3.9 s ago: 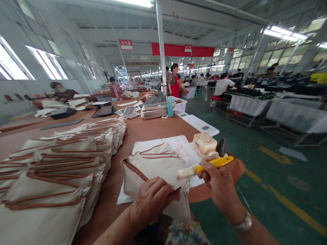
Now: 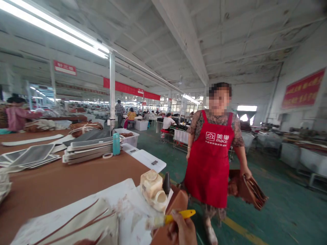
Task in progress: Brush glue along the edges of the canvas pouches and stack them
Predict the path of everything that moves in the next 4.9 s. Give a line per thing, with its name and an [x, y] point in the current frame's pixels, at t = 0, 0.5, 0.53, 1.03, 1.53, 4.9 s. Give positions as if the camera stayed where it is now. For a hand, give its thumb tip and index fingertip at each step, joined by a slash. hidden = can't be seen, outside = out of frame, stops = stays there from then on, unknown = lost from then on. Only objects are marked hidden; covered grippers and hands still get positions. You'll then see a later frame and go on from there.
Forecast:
yellow-handled glue brush: [171, 218] [174, 229] [174, 230] [178, 241] [172, 244] [186, 235]

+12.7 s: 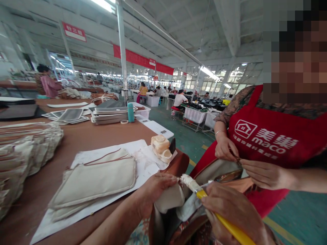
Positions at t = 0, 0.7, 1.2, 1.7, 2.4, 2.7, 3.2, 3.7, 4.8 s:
yellow-handled glue brush: [212, 208] [200, 209] [191, 206] [184, 205] [202, 198] [189, 165] [165, 141] [167, 142] [166, 145]
brown leather zip bag: [186, 214] [182, 216] [177, 217] [173, 216] [173, 211] [171, 199] [169, 178] [170, 178] [165, 209]
left hand: [181, 181]/[179, 188] [170, 170]/[178, 183] [156, 163]/[175, 180] [153, 162]/[174, 178] [151, 163]/[168, 176] [148, 162]/[168, 175] [148, 157]/[167, 169] [150, 156]/[163, 167] [157, 173]/[162, 191]
right hand: [234, 190]/[229, 190] [199, 205]/[189, 208] [190, 212]/[182, 212] [187, 207]/[180, 212] [251, 159]/[239, 161] [204, 154]/[197, 157] [160, 142]/[163, 145] [164, 145]/[166, 147] [164, 181]/[174, 185]

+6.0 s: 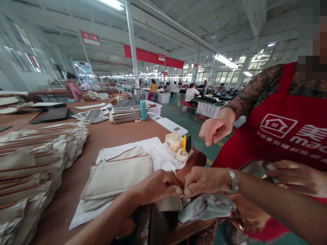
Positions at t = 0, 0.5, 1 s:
brown leather zip bag: [189, 218] [189, 220] [179, 217]
left hand: [186, 193]/[183, 202] [185, 191]/[185, 196] [170, 195]/[175, 188]
right hand: [186, 198]/[193, 201] [187, 198]/[195, 198] [197, 201]/[192, 195]

